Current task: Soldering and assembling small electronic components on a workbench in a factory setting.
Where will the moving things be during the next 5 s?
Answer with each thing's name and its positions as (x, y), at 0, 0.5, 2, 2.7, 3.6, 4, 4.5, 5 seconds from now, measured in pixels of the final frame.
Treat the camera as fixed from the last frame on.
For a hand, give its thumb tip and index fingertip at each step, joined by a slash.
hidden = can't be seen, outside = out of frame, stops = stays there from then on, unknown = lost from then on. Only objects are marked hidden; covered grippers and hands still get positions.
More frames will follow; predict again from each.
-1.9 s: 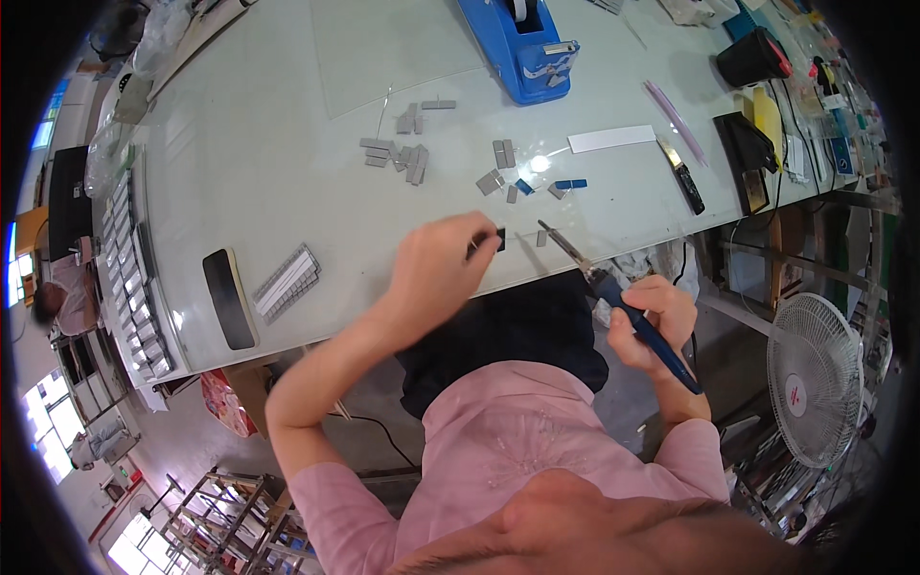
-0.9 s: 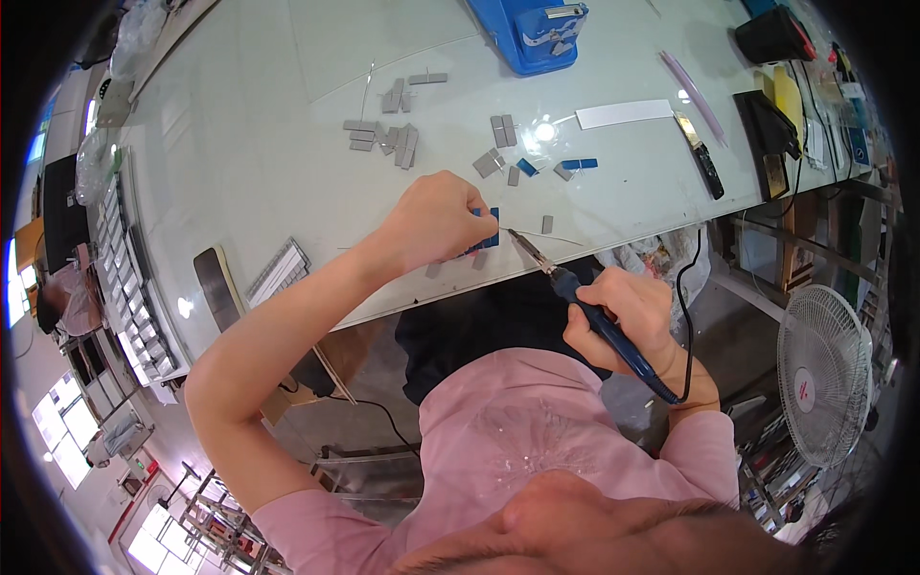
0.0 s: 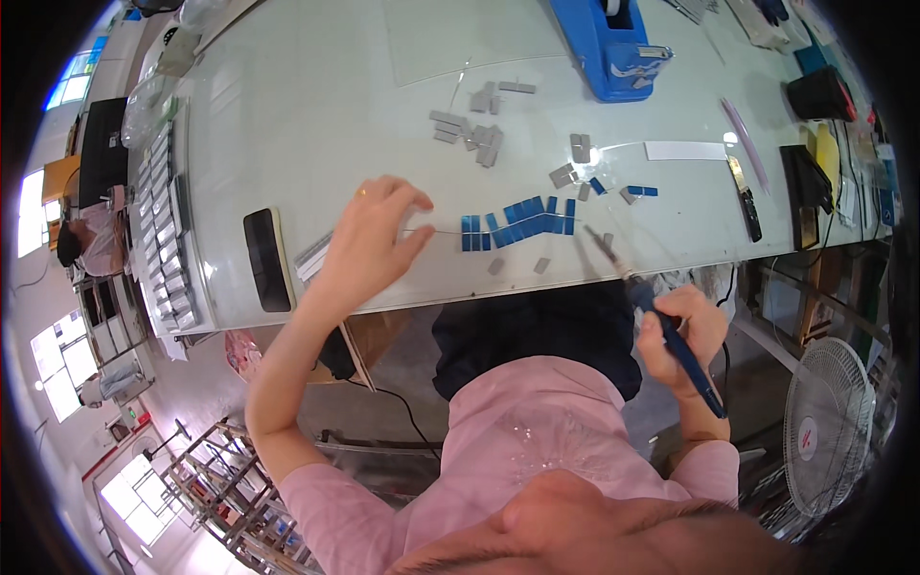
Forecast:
dark blue soldering iron: (647, 302) (490, 285) (733, 258) (841, 229) (832, 210) stops
string of small blue-and-gray solar cells: (519, 224) (519, 224) (523, 206) (503, 180) (462, 160) stops
left hand: (426, 223)/(427, 205) (433, 238)/(429, 231) (513, 226)/(506, 185) (486, 199)/(486, 167) (511, 285)/(521, 257) (519, 312)/(523, 261) (584, 191)/(582, 142) (589, 259)/(599, 215)
right hand: (640, 317)/(657, 306) (518, 283)/(529, 274) (733, 247)/(739, 251) (844, 219)/(835, 228) (632, 247)/(645, 239) (620, 233)/(629, 232) (659, 207)/(668, 196) (647, 216)/(654, 216)

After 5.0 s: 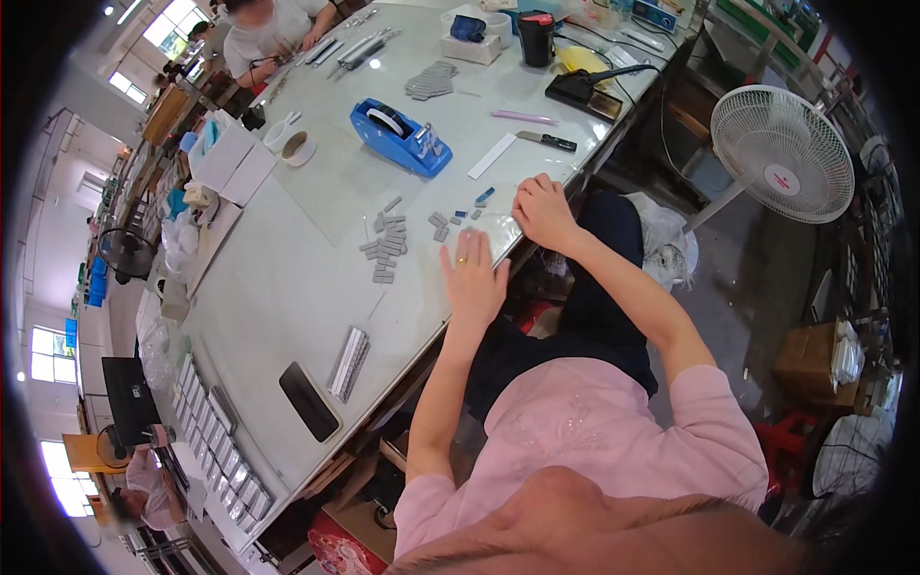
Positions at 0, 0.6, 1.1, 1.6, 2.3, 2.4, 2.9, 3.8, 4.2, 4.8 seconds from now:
left hand: (504, 262)/(484, 233) (479, 244)/(449, 216) (412, 331)/(383, 319) (409, 337)/(380, 319) (404, 350)/(376, 331) (406, 348)/(379, 327) (412, 342)/(379, 327) (414, 324)/(375, 315) stops
right hand: (515, 211)/(519, 207) (528, 191)/(520, 179) (520, 199)/(515, 181) (510, 200)/(497, 186) (506, 209)/(497, 195) (513, 208)/(503, 196) (527, 189)/(519, 178) (481, 203)/(474, 196) (485, 210)/(477, 201) (403, 251)/(384, 238)

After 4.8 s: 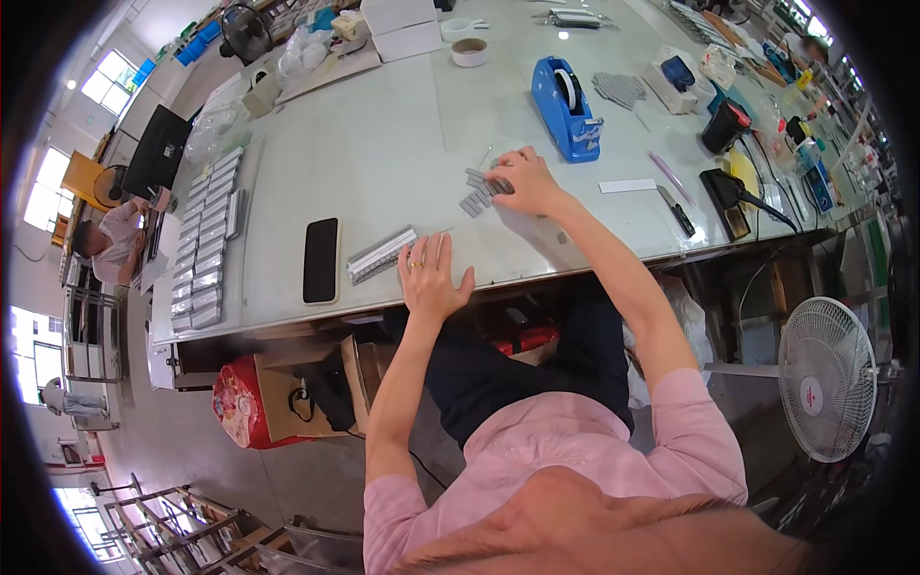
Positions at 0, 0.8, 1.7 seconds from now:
string of small blue-and-gray solar cells: (483, 196) (514, 200) (620, 97)
cluster of gray solar cells: (496, 177) (505, 177) (606, 90)
left hand: (465, 267)/(445, 236) (465, 271)/(451, 243) (517, 228)/(516, 201)
right hand: (499, 201)/(492, 178) (522, 201)/(523, 191) (621, 100)/(619, 77)

